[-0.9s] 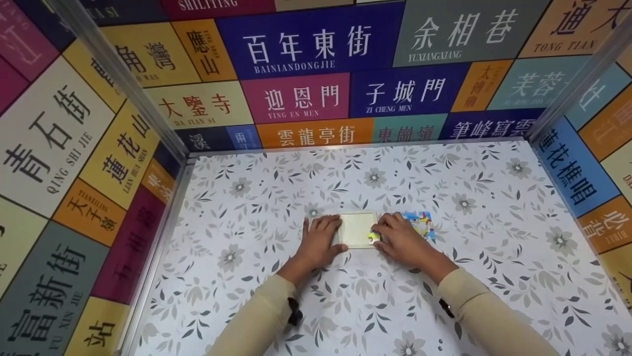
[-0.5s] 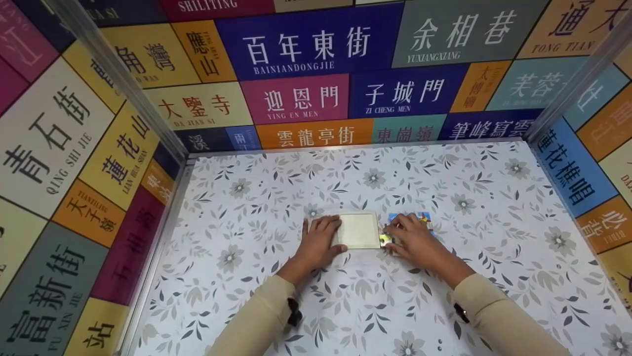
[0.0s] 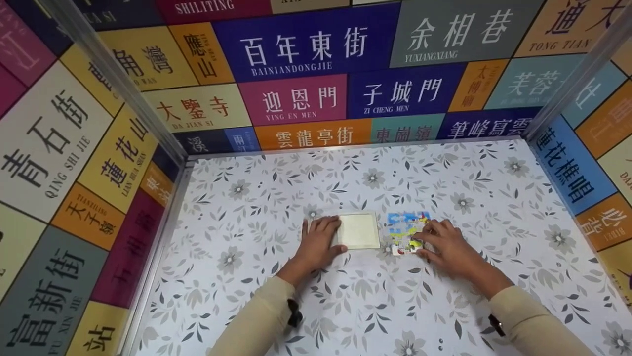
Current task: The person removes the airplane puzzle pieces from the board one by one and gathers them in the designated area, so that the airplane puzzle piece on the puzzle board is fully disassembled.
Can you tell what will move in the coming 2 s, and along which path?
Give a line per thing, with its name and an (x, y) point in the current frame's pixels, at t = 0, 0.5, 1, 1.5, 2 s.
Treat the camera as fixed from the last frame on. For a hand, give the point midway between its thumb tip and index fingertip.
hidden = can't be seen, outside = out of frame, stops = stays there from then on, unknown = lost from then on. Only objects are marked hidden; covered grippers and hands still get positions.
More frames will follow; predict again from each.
small yellow-green puzzle piece: (416, 245) (430, 246) (430, 245) (430, 245) hidden
right hand: (419, 240) (434, 240) stops

